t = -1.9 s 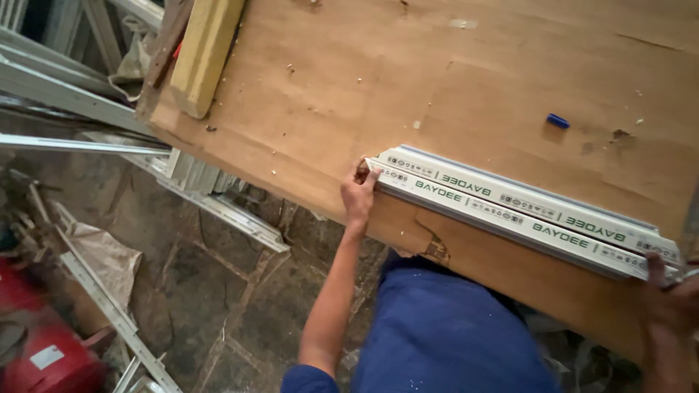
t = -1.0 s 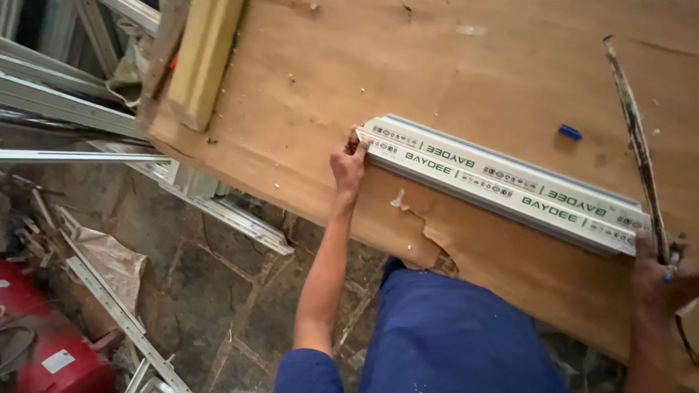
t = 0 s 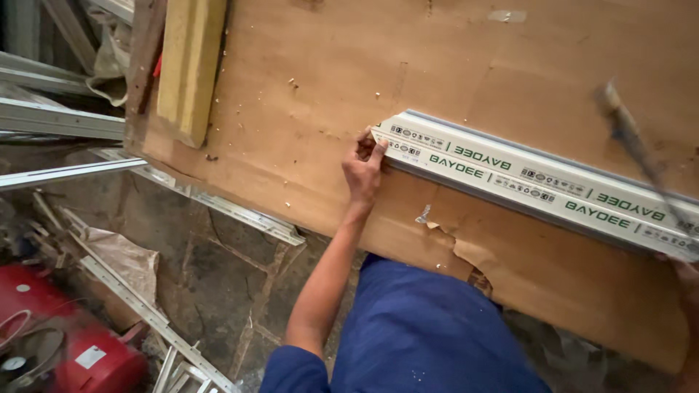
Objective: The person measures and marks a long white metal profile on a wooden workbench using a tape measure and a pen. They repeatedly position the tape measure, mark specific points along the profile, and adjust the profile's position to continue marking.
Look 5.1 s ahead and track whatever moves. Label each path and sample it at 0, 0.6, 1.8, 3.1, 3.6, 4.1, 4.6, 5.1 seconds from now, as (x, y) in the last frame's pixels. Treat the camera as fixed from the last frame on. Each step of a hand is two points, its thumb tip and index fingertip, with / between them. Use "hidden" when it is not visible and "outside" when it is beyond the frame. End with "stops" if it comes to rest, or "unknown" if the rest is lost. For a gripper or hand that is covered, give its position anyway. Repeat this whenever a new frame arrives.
yellow and white tape measure: hidden outside (523, 305) (642, 238) (673, 240) (664, 229) (656, 232) (660, 227)
blue-ended pen: hidden outside (539, 307) hidden (685, 250) (675, 235) (676, 227) (679, 224)
left hand: (383, 141)/(374, 127) (391, 138)/(368, 123) (322, 227)/(317, 188) (375, 120)/(375, 116) (374, 124)/(374, 120) (371, 125)/(372, 122) (406, 153)/(408, 142) (567, 237)/(598, 210)

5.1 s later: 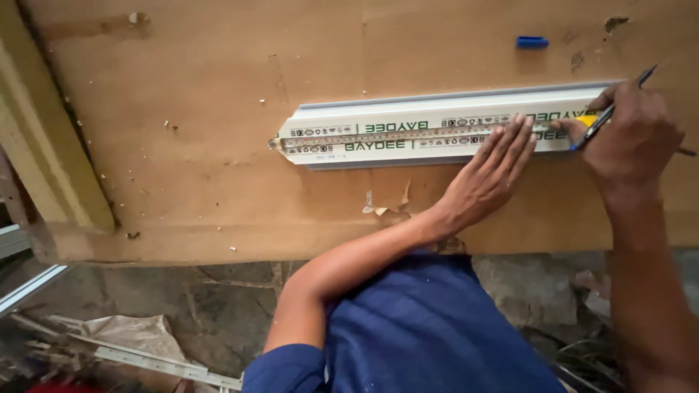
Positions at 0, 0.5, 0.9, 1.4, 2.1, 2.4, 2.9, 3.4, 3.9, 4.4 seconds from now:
blue-ended pen: (609, 111) (610, 107) (608, 105) (500, 177) (490, 170) (488, 167) (486, 166) (484, 165) (485, 165) (502, 170)
left hand: (509, 168)/(528, 130) (520, 164)/(544, 125) (520, 165)/(546, 125) (514, 150)/(551, 129) (465, 173)/(471, 167) (463, 178)/(472, 168) (487, 168)/(503, 164) (463, 153)/(464, 149) (463, 151)/(467, 148) (502, 149)/(514, 128)
right hand: (564, 128)/(606, 121) (568, 128)/(607, 117) (570, 131)/(602, 114) (485, 160)/(491, 145) (468, 153)/(474, 146) (468, 150)/(473, 143) (465, 149)/(470, 143) (465, 150)/(470, 143) (465, 152)/(471, 143) (477, 149)/(482, 143)

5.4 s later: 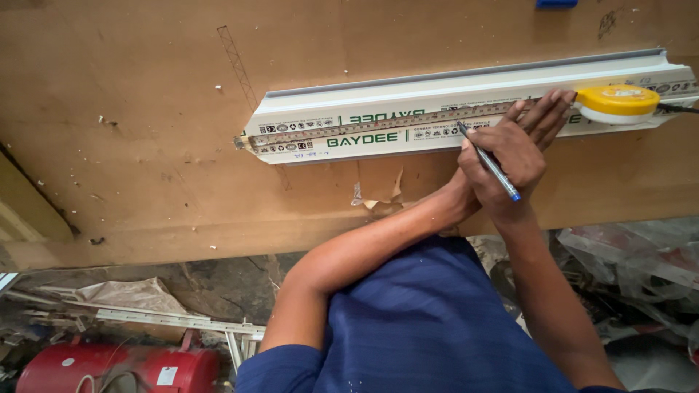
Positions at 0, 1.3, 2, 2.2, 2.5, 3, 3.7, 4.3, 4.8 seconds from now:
yellow and white tape measure: (617, 104) hidden (563, 111) (560, 109) (555, 105) (578, 127) (526, 252) (559, 117) (564, 119)
blue-ended pen: (489, 162) hidden (567, 119) (557, 123) (557, 123) (607, 124) (538, 239) (570, 121) (565, 122)
left hand: (530, 148)/(547, 114) (435, 145)/(436, 112) (233, 121)/(230, 114) (285, 119)/(262, 97) (466, 114)/(450, 63) (420, 158)/(418, 150) (250, 236)/(253, 229) (230, 112)/(225, 100) (234, 118)/(232, 108)

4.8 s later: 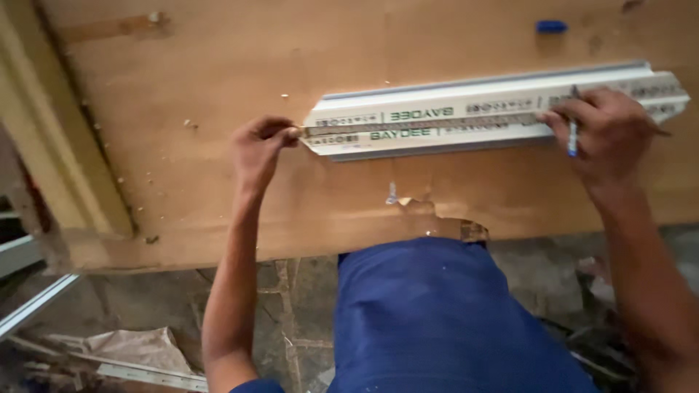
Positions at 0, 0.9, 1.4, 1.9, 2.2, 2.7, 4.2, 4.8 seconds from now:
yellow and white tape measure: (572, 120) (556, 110) (554, 109) (548, 142) (464, 216) (461, 182) stops
blue-ended pen: (573, 122) (541, 122) (539, 123) (535, 158) (462, 225) (527, 134) stops
left hand: (292, 130)/(291, 123) (290, 131)/(288, 125) (289, 131)/(286, 125) (289, 145)/(285, 139) (439, 164)/(433, 117) (452, 145)/(457, 87) stops
right hand: (555, 125)/(564, 118) (523, 122)/(532, 113) (522, 123)/(532, 114) (496, 152)/(522, 144) (444, 221)/(452, 205) (504, 124)/(506, 112) (498, 119)/(501, 115) (497, 123)/(501, 121)

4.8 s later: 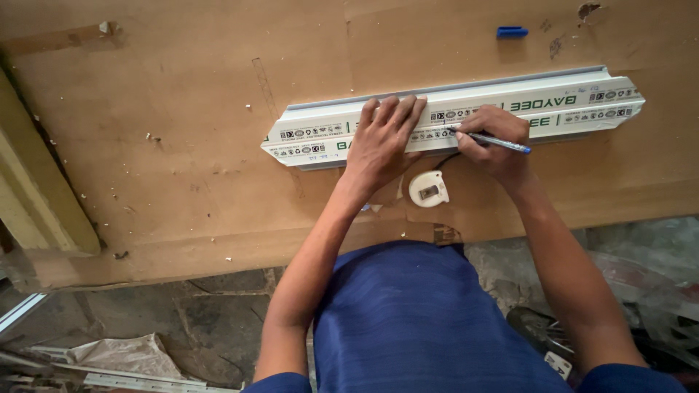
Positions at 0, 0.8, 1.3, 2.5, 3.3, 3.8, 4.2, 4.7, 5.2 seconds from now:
yellow and white tape measure: (428, 190) (428, 190) (425, 188) (439, 198) (403, 204) (420, 220) (431, 226) (442, 221) (313, 167)
blue-ended pen: (490, 140) (488, 140) (449, 204) (523, 212) (444, 241) (456, 254) (557, 275) (486, 252) outside
left hand: (419, 155)/(420, 97) (417, 156)/(420, 98) (420, 155)/(417, 105) (451, 207)/(444, 167) (387, 189)/(386, 158) (416, 231)/(423, 193) (445, 239)/(441, 210) (453, 233)/(438, 202) (341, 171)/(337, 162)
right hand: (461, 131)/(465, 128) (461, 132)/(465, 129) (429, 193)/(437, 177) (480, 192)/(502, 190) (411, 226)/(431, 228) (419, 241)/(445, 243) (491, 246)/(512, 256) (454, 227)/(476, 229) (668, 110)/outside

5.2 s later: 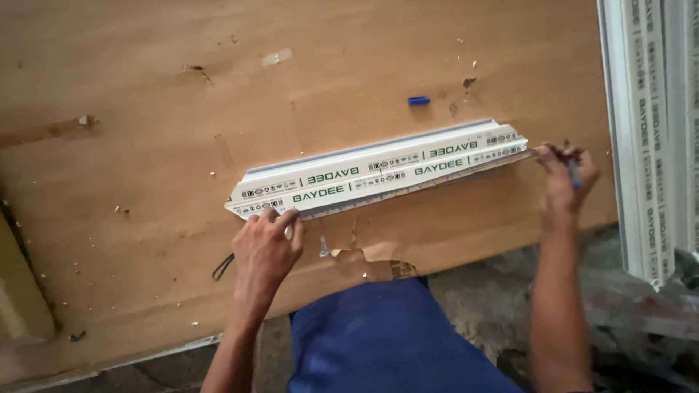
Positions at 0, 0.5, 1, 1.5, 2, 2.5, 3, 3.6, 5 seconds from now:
yellow and white tape measure: (273, 225) (288, 211) (288, 206) (287, 207) (288, 206) (288, 205) (349, 254) (341, 250) (341, 250)
blue-ended pen: (572, 166) (549, 157) (549, 159) (549, 161) (551, 164) (551, 163) (577, 224) (419, 181) (419, 178)
left hand: (298, 225)/(294, 219) (305, 206)/(298, 205) (309, 199)/(293, 200) (308, 200)/(292, 200) (307, 197)/(292, 199) (308, 195)/(293, 196) (364, 245)/(348, 246) (356, 208)/(339, 165) (353, 207)/(337, 159)
right hand: (544, 151)/(565, 154) (529, 131)/(546, 140) (531, 138)/(543, 148) (531, 139)/(543, 146) (533, 144)/(545, 151) (532, 144)/(544, 152) (584, 183)/(590, 179) (398, 177)/(399, 171) (399, 178)/(400, 175)

